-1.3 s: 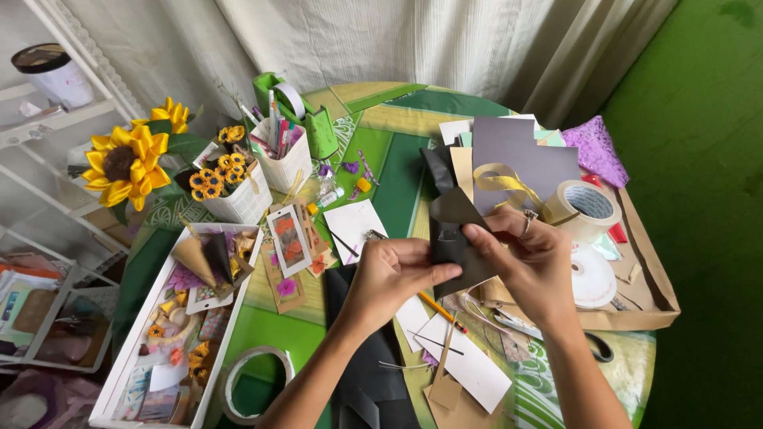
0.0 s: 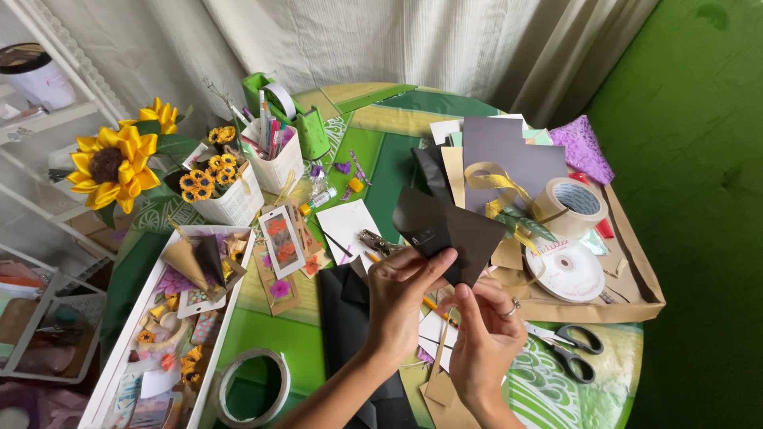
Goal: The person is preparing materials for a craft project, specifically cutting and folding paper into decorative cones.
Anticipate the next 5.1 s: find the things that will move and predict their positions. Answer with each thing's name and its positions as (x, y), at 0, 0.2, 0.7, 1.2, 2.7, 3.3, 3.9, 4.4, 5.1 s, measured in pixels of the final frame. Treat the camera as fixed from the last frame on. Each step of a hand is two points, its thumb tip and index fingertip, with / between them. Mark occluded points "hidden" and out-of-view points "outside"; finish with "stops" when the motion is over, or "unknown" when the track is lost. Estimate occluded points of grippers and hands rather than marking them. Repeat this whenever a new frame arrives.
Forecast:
black paper cone: (451, 236) (446, 236) (437, 239) (422, 235) (435, 228) (437, 227) (444, 229) (435, 228) (441, 228)
left hand: (451, 255)/(443, 271) (452, 256)/(429, 280) (446, 258)/(434, 263) (440, 259)/(448, 250) (442, 260)/(457, 246) (439, 260)/(457, 241) (442, 264)/(465, 247) (444, 256)/(458, 247) (448, 257)/(459, 251)
right hand: (463, 292)/(466, 289) (461, 296)/(476, 282) (469, 285)/(474, 281) (458, 288)/(464, 281) (459, 286)/(466, 275) (454, 290)/(460, 279) (457, 289)/(465, 276) (453, 286)/(464, 275) (449, 292)/(441, 293)

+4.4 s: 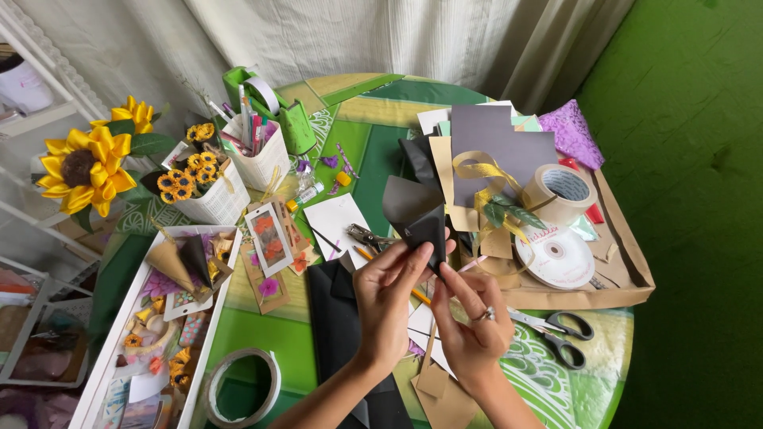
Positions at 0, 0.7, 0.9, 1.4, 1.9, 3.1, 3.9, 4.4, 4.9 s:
black paper cone: (420, 222) (427, 221) (432, 221) (463, 249) (470, 290) (445, 291) (463, 290) (468, 286) (473, 281)
left hand: (429, 249)/(443, 240) (433, 251)/(445, 244) (443, 257)/(449, 241) (462, 290)/(475, 256) (451, 289)/(446, 221) (437, 301)/(441, 290) (453, 294)/(457, 285) (455, 295)/(455, 290) (449, 297)/(443, 280)
right hand: (440, 280)/(450, 268) (436, 286)/(429, 286) (435, 287)/(433, 292) (507, 269)/(512, 235) (487, 290)/(485, 294) (456, 316)/(460, 290) (479, 281)/(479, 281) (499, 273)/(500, 275) (503, 268)/(503, 264)

